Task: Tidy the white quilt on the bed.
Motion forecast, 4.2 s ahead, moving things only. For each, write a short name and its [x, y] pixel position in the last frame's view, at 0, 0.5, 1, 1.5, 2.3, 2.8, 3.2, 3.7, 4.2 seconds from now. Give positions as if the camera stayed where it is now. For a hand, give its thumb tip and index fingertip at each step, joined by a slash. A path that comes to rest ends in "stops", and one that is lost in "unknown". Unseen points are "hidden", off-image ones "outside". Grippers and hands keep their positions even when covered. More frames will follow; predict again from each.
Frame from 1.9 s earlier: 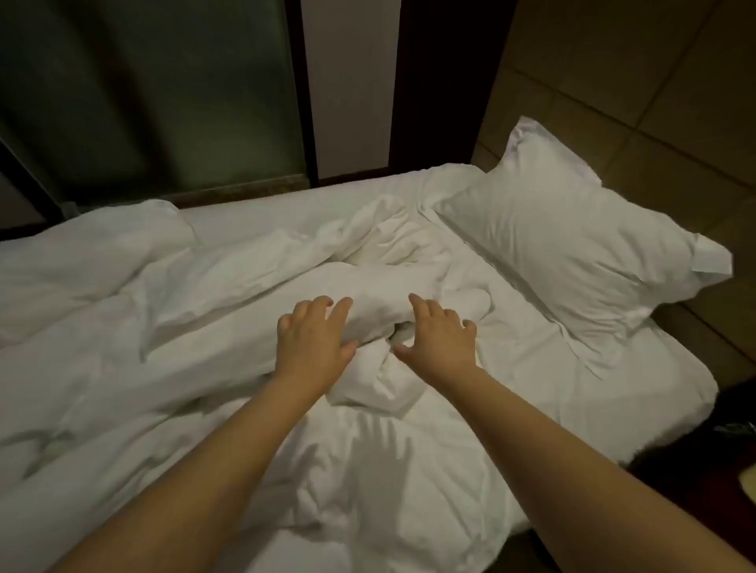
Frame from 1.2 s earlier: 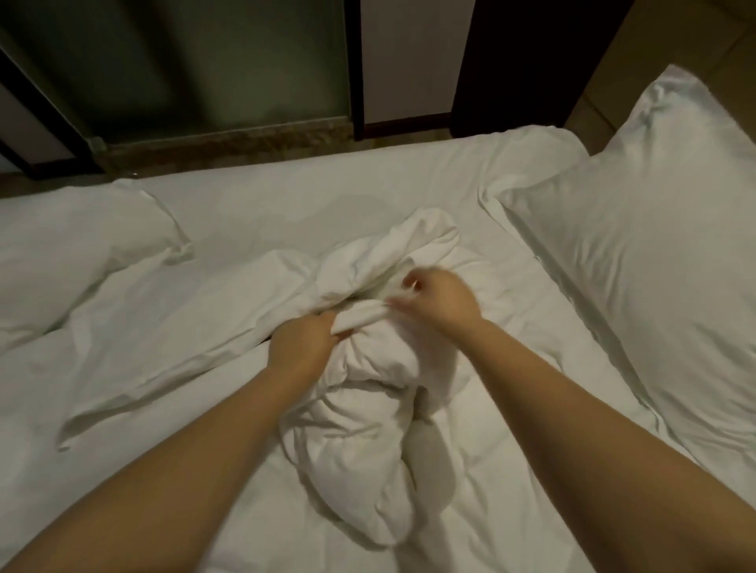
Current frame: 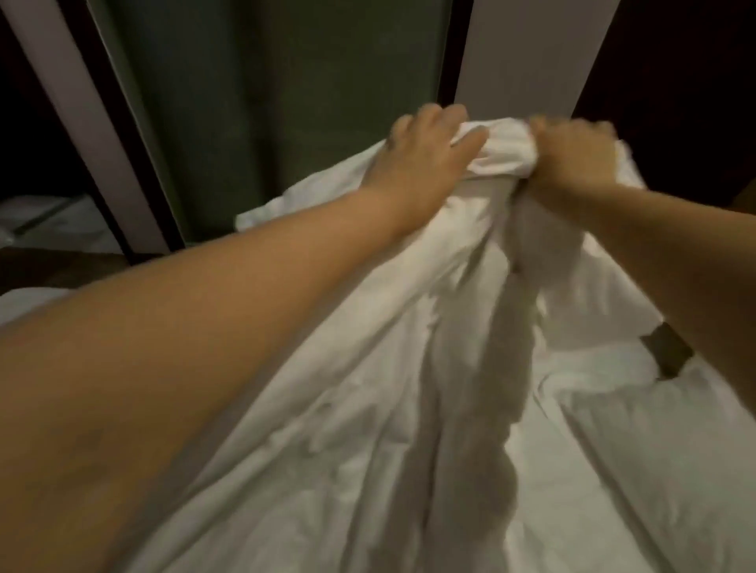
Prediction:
white quilt: [354, 390] [317, 442] [317, 442] outside outside outside outside outside outside
left hand: [453, 162]/[478, 128] [424, 481]/[429, 420] outside outside outside outside outside outside outside
right hand: [526, 169]/[533, 137] [516, 516]/[547, 479] outside outside outside outside outside outside outside

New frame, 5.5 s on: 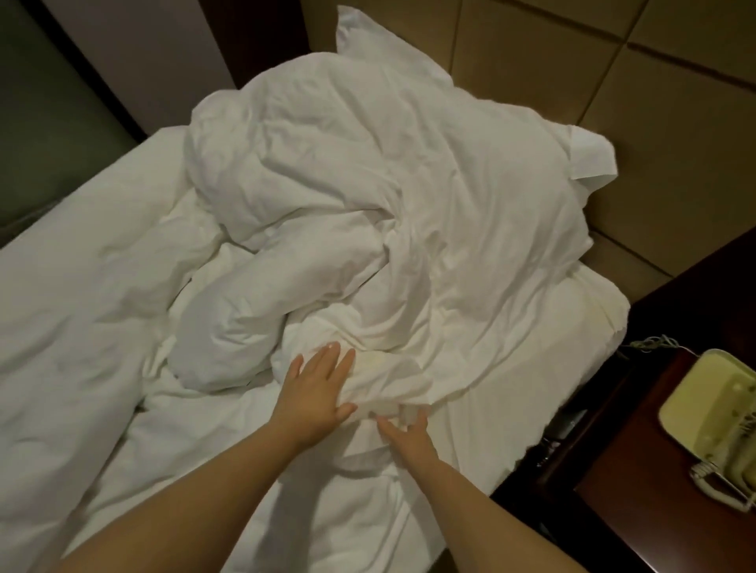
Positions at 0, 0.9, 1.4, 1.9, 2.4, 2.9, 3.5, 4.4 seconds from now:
white quilt: [236, 331] [236, 331] [167, 381] outside outside outside outside outside
left hand: [358, 401]/[351, 345] outside unknown
right hand: [373, 412]/[417, 402] outside unknown

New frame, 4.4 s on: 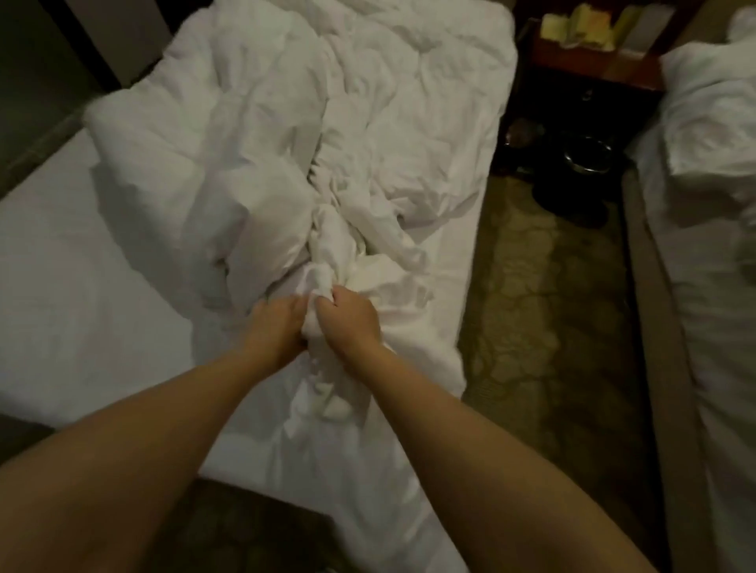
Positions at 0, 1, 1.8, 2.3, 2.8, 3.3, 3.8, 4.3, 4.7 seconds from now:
white quilt: [319, 189] [217, 125] [191, 120] [95, 177] [92, 147] [261, 160] [368, 165] [374, 179] [294, 131]
left hand: [316, 317]/[315, 294] [248, 285]/[288, 244] [121, 205]/[145, 186] outside [135, 300]/[160, 299] [301, 335]/[347, 312] [433, 195]/[440, 192] [458, 350]/[469, 340] [599, 317]/[587, 324]
right hand: [318, 294]/[317, 301] [386, 294]/[398, 286] [146, 220]/[165, 220] outside [139, 312]/[181, 300] [283, 399]/[312, 404] [469, 375]/[500, 388] [463, 392]/[480, 386] [638, 357]/[624, 342]

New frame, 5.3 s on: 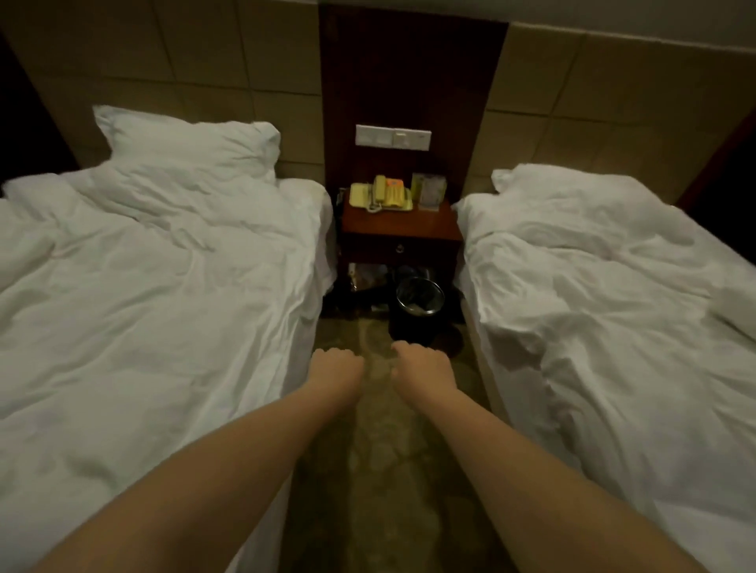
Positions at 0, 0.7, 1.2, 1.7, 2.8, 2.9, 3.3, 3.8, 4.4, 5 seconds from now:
white quilt: [130, 319] [130, 319] [130, 319] [130, 319] [130, 319] [130, 319] [130, 319] [156, 276] [51, 361] [51, 361]
white pillow: [195, 148] [195, 148] [195, 148] [195, 148] [205, 142] [206, 149] [118, 163] stops
left hand: [355, 367]/[352, 370] [309, 195]/[305, 184] [268, 154]/[264, 145] [243, 169]/[233, 156] [226, 153]/[196, 144] [220, 158]/[200, 152] [224, 193]/[219, 194] [247, 181]/[238, 177] [180, 220]/[161, 212] [83, 220]/[56, 208]
right hand: [396, 361]/[392, 342] [348, 190]/[342, 185] [299, 156]/[295, 155] [257, 153]/[251, 145] [216, 104]/[214, 102] [219, 112]/[216, 108] [253, 191]/[255, 193] [282, 179]/[284, 179] [196, 204]/[182, 195] [129, 210]/[114, 200]

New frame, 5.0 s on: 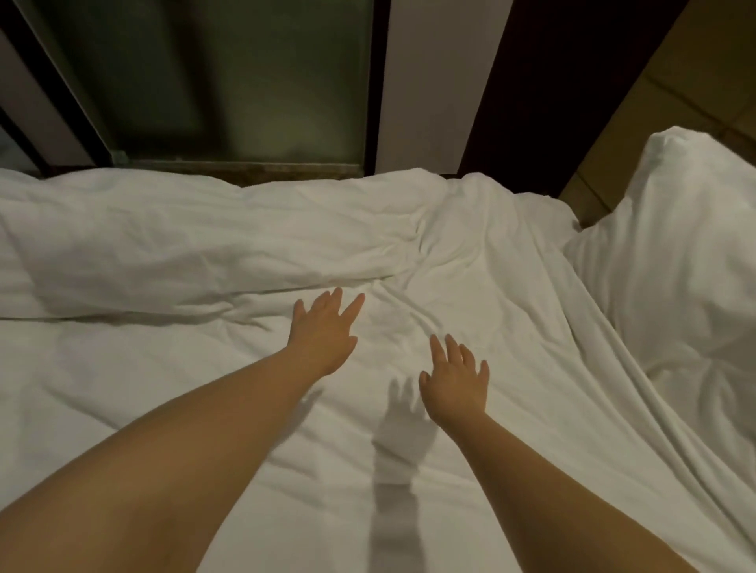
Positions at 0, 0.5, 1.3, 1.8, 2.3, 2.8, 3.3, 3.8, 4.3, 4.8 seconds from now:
white quilt: [260, 331] [260, 331] [291, 275] [272, 310] [264, 304] [294, 290] [267, 301] [313, 319] [309, 338] [414, 441]
left hand: [356, 329]/[359, 287] [349, 226]/[340, 182] [341, 244]/[339, 250] [361, 357]/[360, 351] [367, 304]/[359, 311] [342, 282]/[331, 284] [337, 317]/[333, 329] [366, 281]/[352, 271] [447, 377]/[451, 355] [518, 352]/[479, 308]
right hand: [424, 364]/[437, 328] [376, 287]/[399, 257] [376, 309]/[402, 289] [371, 285]/[369, 288] [349, 268]/[353, 270] [368, 306]/[364, 307] [348, 271]/[356, 271] [364, 345]/[363, 342] [416, 290]/[434, 268] [541, 559]/outside

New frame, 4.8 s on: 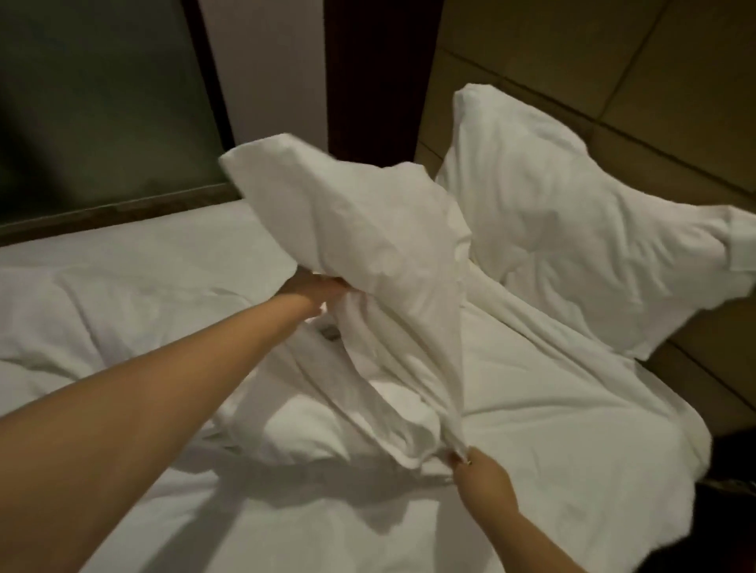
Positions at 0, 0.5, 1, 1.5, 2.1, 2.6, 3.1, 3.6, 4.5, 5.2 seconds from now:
white quilt: [319, 402] [384, 351] [421, 353] [420, 328] [450, 459] [502, 486] [491, 456] [453, 340] [453, 340] [418, 338]
left hand: [365, 277]/[334, 257] [567, 400]/[603, 376] [670, 442]/[665, 418] [686, 443]/[696, 415] [712, 496]/[676, 473] outside [745, 461]/[724, 463] [738, 429]/[736, 410] [462, 243]/[461, 218] [401, 248]/[392, 252]
right hand: [452, 453]/[452, 468] [755, 385]/[687, 381] [695, 500]/[684, 500] [662, 534]/[655, 534] [670, 556]/[654, 549] outside outside outside [506, 238]/[514, 220] [458, 210]/[455, 208]

